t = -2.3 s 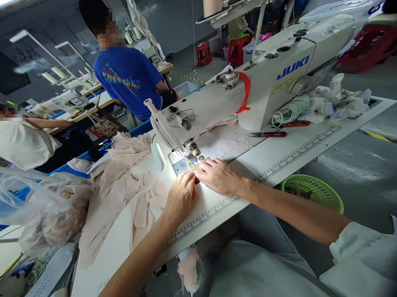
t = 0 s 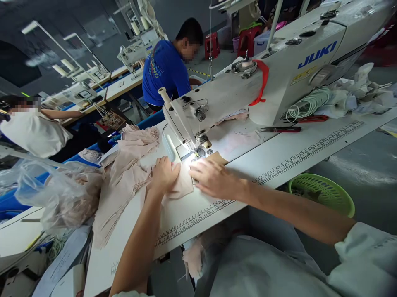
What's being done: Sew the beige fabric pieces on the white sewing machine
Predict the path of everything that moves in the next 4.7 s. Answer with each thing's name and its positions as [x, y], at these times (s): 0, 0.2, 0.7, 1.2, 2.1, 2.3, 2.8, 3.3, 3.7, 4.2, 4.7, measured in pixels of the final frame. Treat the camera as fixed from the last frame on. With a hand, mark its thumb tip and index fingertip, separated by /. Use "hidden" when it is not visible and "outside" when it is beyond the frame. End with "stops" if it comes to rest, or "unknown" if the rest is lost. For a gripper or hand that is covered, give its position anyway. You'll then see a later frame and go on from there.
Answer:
joined beige fabric pieces: [180, 185] [176, 190] [209, 281] [200, 256] hidden hidden hidden hidden hidden hidden hidden
small white fabric piece: hidden hidden hidden hidden [234, 136] [229, 143] [234, 142] [228, 148] [196, 168] [200, 169] [202, 168]
beige fabric piece: hidden hidden hidden hidden hidden hidden [128, 188] [136, 185] [168, 192] [167, 197] [163, 196]
left hand: [175, 162]/[174, 161] [178, 173]/[175, 177] [166, 293]/outside unknown
right hand: [194, 182]/[191, 176] [191, 232]/[180, 207] [227, 248]/[231, 253] [240, 228]/[237, 230] [242, 138]/[241, 139] [243, 139]/[242, 141] [243, 139]/[241, 138] [234, 152]/[228, 152] [206, 178]/[205, 173] [206, 174]/[207, 173] [208, 169]/[207, 168]

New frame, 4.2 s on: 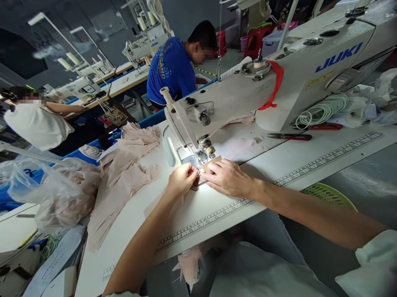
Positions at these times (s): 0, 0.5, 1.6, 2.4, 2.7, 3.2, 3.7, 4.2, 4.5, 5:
small white fabric piece: [201, 174] [203, 173] [201, 168] [199, 162] [199, 161] [195, 161] [186, 179] [191, 184] [195, 181] [196, 181]
beige fabric piece: [165, 202] [161, 201] [159, 196] [160, 191] [159, 190] [156, 196] [166, 222] [156, 241] [149, 247] [149, 247]
beige fabric piece: hidden hidden hidden hidden hidden hidden hidden [123, 194] [121, 188] [132, 182]
left hand: [197, 172]/[196, 176] [196, 171]/[196, 175] [199, 177]/[204, 169] [199, 173]/[203, 166] [198, 173]/[204, 164] [191, 167]/[193, 162] [180, 181]/[179, 189] [156, 201]/[156, 207] [147, 181]/[145, 183] [134, 178]/[131, 180]
right hand: [207, 181]/[208, 179] [210, 175]/[208, 173] [211, 168]/[209, 168] [209, 156]/[209, 158] [209, 149]/[211, 154] [210, 154]/[212, 158] [182, 182]/[191, 172] [193, 179]/[197, 183] [204, 171]/[206, 173] [207, 171]/[207, 174]

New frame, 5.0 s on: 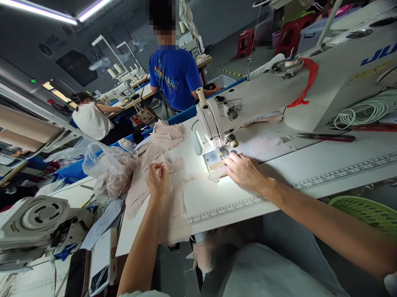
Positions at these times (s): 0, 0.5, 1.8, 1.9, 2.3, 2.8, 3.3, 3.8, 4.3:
small white fabric piece: [216, 174] [219, 173] [223, 170] [223, 169] [226, 169] [225, 168] [222, 166] [225, 166] hidden
beige fabric piece: [176, 223] [176, 223] [187, 212] [188, 211] [190, 210] [189, 213] [182, 218] [173, 207] [172, 205]
beige fabric piece: [163, 167] [170, 181] [186, 186] [186, 185] [186, 184] [185, 185] [186, 182] stops
left hand: [163, 165]/[160, 167] [173, 172]/[169, 164] [219, 165]/[216, 169] [218, 165]/[216, 169] [219, 164]/[217, 169] [220, 165]/[218, 169] [218, 165]/[220, 165] [222, 176]/[228, 169] [222, 168]/[225, 167]
right hand: [228, 166]/[228, 169] [235, 169]/[232, 169] [228, 174]/[228, 170] [228, 173]/[228, 170] [234, 167]/[238, 171] [232, 168]/[231, 169] [231, 170]/[232, 172] [234, 163]/[231, 164] [241, 160]/[234, 161]

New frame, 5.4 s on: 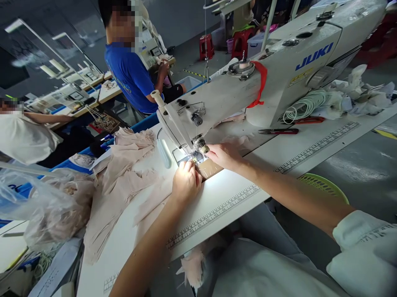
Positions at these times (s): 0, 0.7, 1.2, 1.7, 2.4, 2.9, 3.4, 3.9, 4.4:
beige fabric piece: [146, 223] [158, 243] [212, 264] [200, 265] hidden hidden hidden hidden hidden
beige fabric piece: [155, 196] [173, 202] outside [191, 276] hidden hidden hidden hidden hidden
small white fabric piece: hidden hidden hidden hidden [229, 141] [223, 149] [232, 146] [231, 146] [227, 150]
beige fabric piece: hidden hidden hidden hidden hidden hidden [121, 196] [128, 191] [139, 188]
left hand: [196, 171]/[199, 167] [170, 187]/[167, 192] [172, 296]/outside [193, 278]/[194, 258] [223, 145]/[222, 144] [207, 163]/[204, 170] [171, 179]/[170, 176] [146, 179]/[148, 180] [145, 183]/[146, 181]
right hand: [202, 150]/[205, 155] [193, 243]/[181, 216] [230, 235]/[234, 243] [242, 245]/[237, 245] [238, 140]/[235, 141] [239, 143]/[237, 143] [241, 139]/[238, 137] [241, 141]/[236, 139] [232, 150]/[225, 150]

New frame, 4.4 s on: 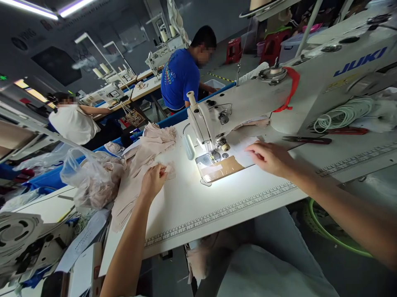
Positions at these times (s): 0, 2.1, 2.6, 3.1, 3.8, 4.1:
small white fabric piece: [246, 153] [217, 168] [218, 169] [214, 164] [213, 161] [213, 160]
beige fabric piece: [160, 176] [176, 191] [178, 190] [176, 186] stops
left hand: [165, 173]/[165, 172] [210, 165]/[209, 167] [216, 178]/[221, 171] [211, 170]/[216, 164] stops
right hand: [252, 153]/[244, 153] [223, 171]/[220, 170] [222, 171]/[220, 170] [228, 164]/[227, 167] [222, 149]/[224, 155] [220, 150]/[223, 156]

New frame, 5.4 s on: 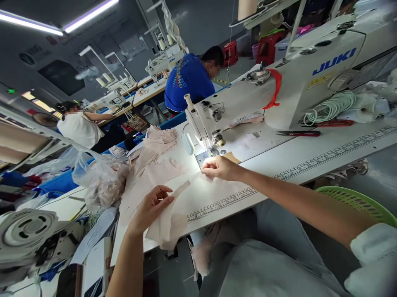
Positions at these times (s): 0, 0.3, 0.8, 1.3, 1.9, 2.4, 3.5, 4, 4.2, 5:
small white fabric piece: [205, 173] [210, 172] [209, 171] [208, 170] [213, 168] [213, 165] [213, 159] stops
beige fabric piece: [171, 216] [169, 209] [169, 209] [169, 209] [168, 197] [166, 194] [164, 191] stops
beige fabric piece: [149, 180] [154, 177] [161, 172] [170, 183] [177, 178] [176, 177] [176, 174] [178, 173] [177, 173] [172, 174]
left hand: [174, 192]/[172, 195] [179, 177]/[179, 176] [155, 160]/[155, 161] [180, 172]/[180, 177] [208, 164]/[207, 167] [209, 164]/[208, 166] [213, 165]/[217, 163] [213, 165]/[217, 162] [213, 165]/[217, 163] [202, 158]/[204, 155]
right hand: [203, 171]/[205, 176] [218, 163]/[219, 165] unknown

